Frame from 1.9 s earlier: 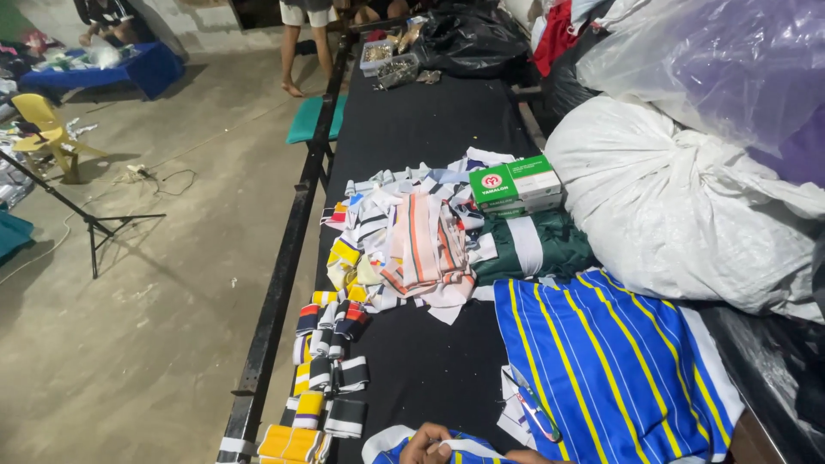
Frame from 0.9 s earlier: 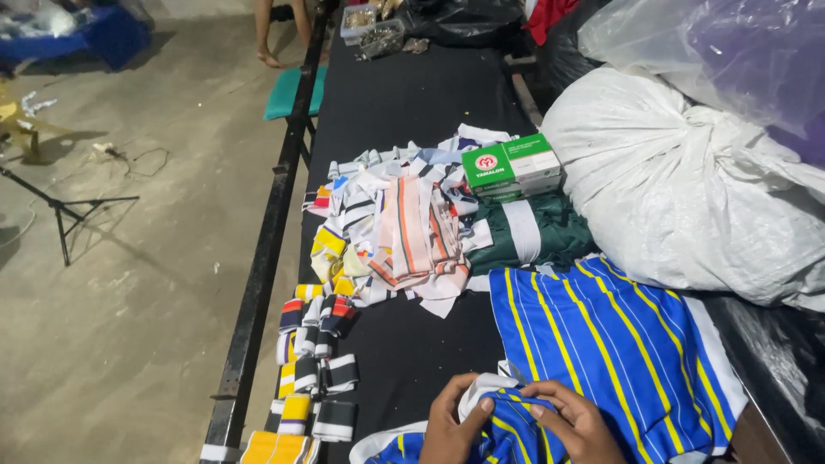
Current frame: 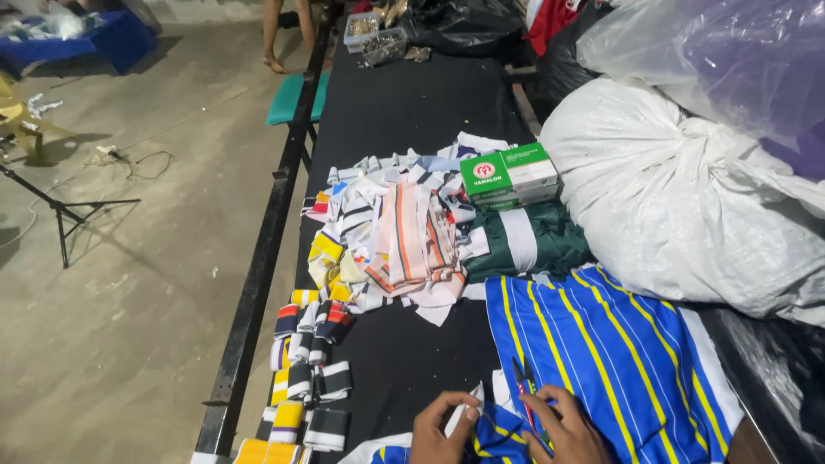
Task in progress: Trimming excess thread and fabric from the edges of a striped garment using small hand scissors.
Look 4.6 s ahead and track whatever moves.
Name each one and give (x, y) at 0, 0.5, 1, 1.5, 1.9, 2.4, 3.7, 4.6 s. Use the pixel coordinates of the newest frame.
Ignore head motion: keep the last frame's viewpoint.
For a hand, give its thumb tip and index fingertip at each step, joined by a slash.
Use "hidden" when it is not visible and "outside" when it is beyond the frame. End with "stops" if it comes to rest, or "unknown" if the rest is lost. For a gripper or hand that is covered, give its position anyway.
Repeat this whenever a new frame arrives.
small thread snips: (525, 391) (509, 396) (533, 397) (527, 399) (531, 405) (528, 413) (520, 415) (520, 403)
left hand: (473, 406)/(477, 407) (471, 411)/(463, 407) (472, 401)/(464, 398) (483, 405)/(478, 403) (484, 407)/(483, 403) (490, 412)/(486, 399) (483, 410)/(488, 404) (489, 423)/(494, 411)
right hand: (525, 439)/(521, 400) (514, 428)/(517, 394) (525, 398)/(531, 400) (518, 417)/(522, 384) (515, 418)/(506, 390) (516, 421)/(499, 409) (521, 423)/(506, 409) (503, 413)/(502, 411)

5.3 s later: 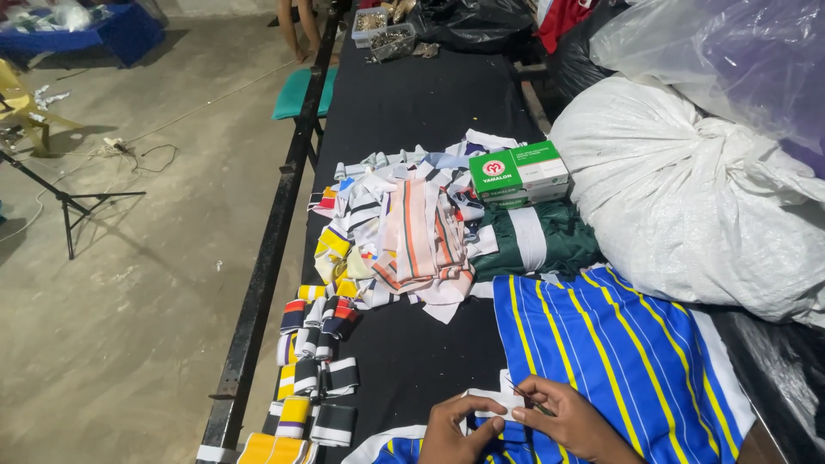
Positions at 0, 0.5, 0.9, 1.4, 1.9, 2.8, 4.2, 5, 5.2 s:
small thread snips: (532, 401) (536, 397) (529, 400) (525, 407) (523, 403) (520, 407) (516, 411) stops
left hand: (504, 419)/(507, 411) (502, 415)/(503, 404) (493, 408)/(492, 394) (488, 401)/(496, 405) (494, 407)/(493, 398) (493, 407)/(492, 391) (502, 416)/(502, 397) (500, 413)/(498, 393) (500, 413)/(496, 391)
right hand: (513, 408)/(508, 404) (516, 400)/(517, 399) (527, 407)/(507, 402) (520, 416)/(502, 409) (518, 408)/(502, 410) (519, 410)/(514, 427) (512, 409)/(552, 424) stops

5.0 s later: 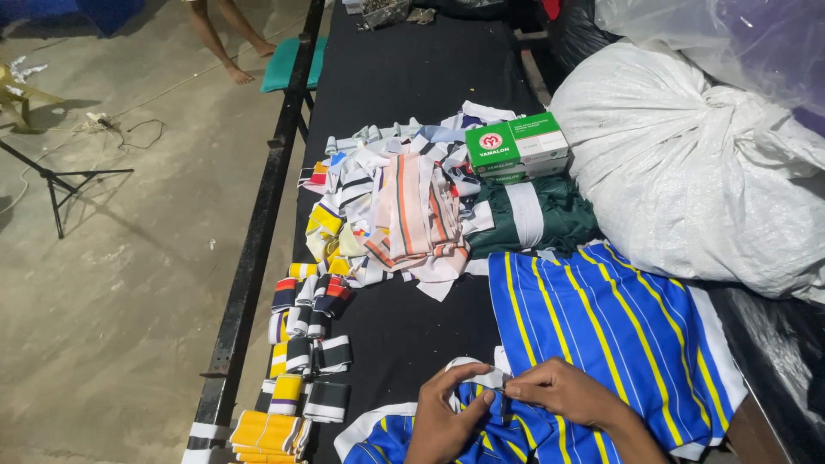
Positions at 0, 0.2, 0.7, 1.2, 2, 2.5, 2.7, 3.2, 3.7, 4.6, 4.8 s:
left hand: (493, 391)/(492, 371) (493, 391)/(490, 370) (493, 391)/(488, 367) (491, 391)/(488, 367) (490, 389)/(491, 367) (495, 398)/(496, 373) (497, 398)/(498, 373) (496, 393)/(493, 370) (502, 399)/(500, 373) stops

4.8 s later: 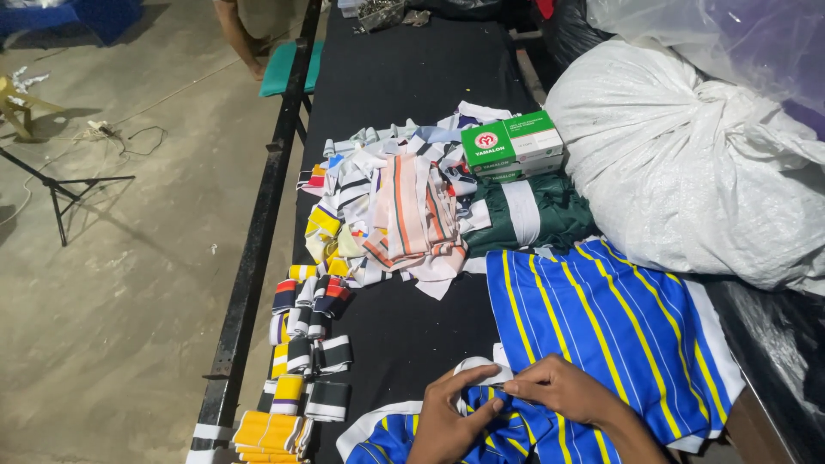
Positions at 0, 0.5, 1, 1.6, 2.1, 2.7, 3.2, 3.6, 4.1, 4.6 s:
left hand: (503, 398)/(500, 370) (503, 397)/(500, 373) (489, 386)/(494, 377) (488, 384)/(490, 370) (494, 391)/(494, 373) (494, 390)/(495, 375) (498, 393)/(500, 377) stops
right hand: (505, 386)/(545, 396) (503, 387)/(544, 397) (505, 385)/(544, 398) (505, 385)/(534, 404) (503, 385)/(542, 399) (503, 387)/(541, 398) (504, 390)/(525, 413) (504, 388)/(543, 400) (504, 390)/(535, 410) (502, 392)/(533, 414)

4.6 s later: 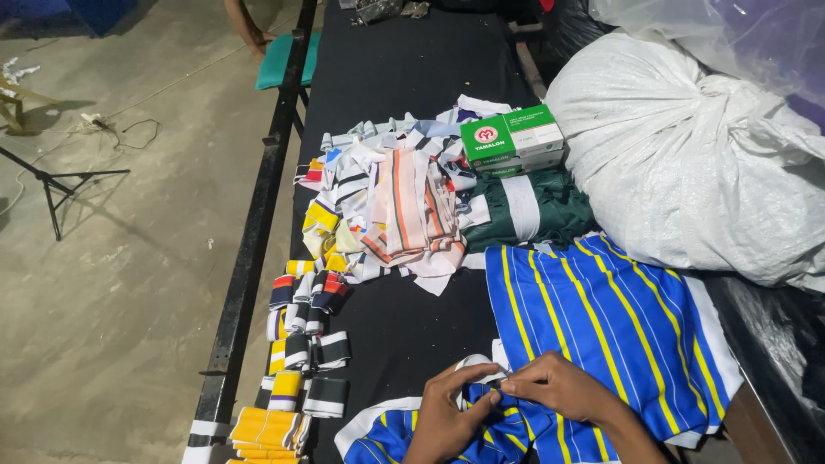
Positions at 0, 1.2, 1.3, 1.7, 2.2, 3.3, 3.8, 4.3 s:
left hand: (501, 391)/(501, 370) (484, 374)/(486, 374) (483, 376)/(485, 374) (483, 376)/(488, 375) (489, 382)/(492, 372) (496, 385)/(495, 372) stops
right hand: (501, 387)/(532, 409) (504, 382)/(494, 391) (504, 381)/(495, 392) (504, 381)/(494, 391) (503, 380)/(543, 392) stops

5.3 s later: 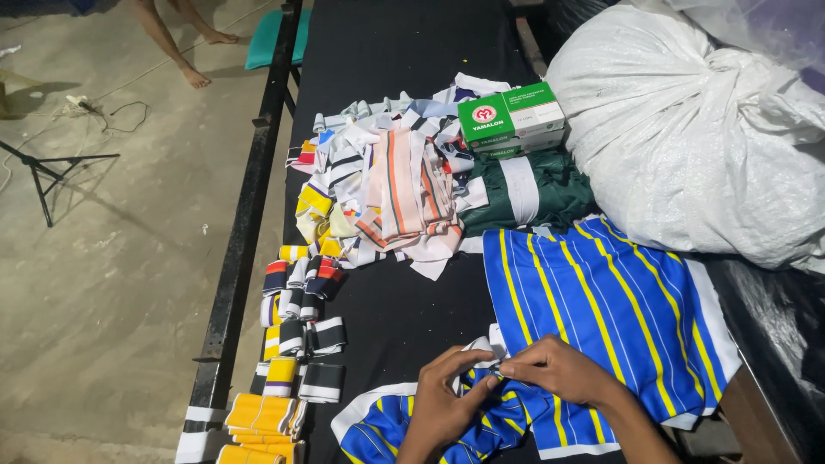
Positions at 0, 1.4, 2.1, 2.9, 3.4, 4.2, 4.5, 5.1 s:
small thread snips: (501, 369) (500, 372) (504, 371) (512, 363) (516, 355) (541, 351) (541, 346) (540, 343)
left hand: (497, 375)/(495, 358) (491, 376)/(496, 358) (495, 377)/(500, 361) (476, 368)/(489, 360) (497, 377)/(493, 345) (466, 351)/(470, 349) (447, 351)/(444, 349) (489, 362)/(463, 322)
right hand: (500, 369)/(542, 381) (499, 374)/(538, 387) (498, 376)/(539, 387) (513, 370)/(498, 374) (490, 369)/(495, 372) (520, 362)/(525, 372) (516, 354)/(518, 359) (512, 357)/(515, 357)

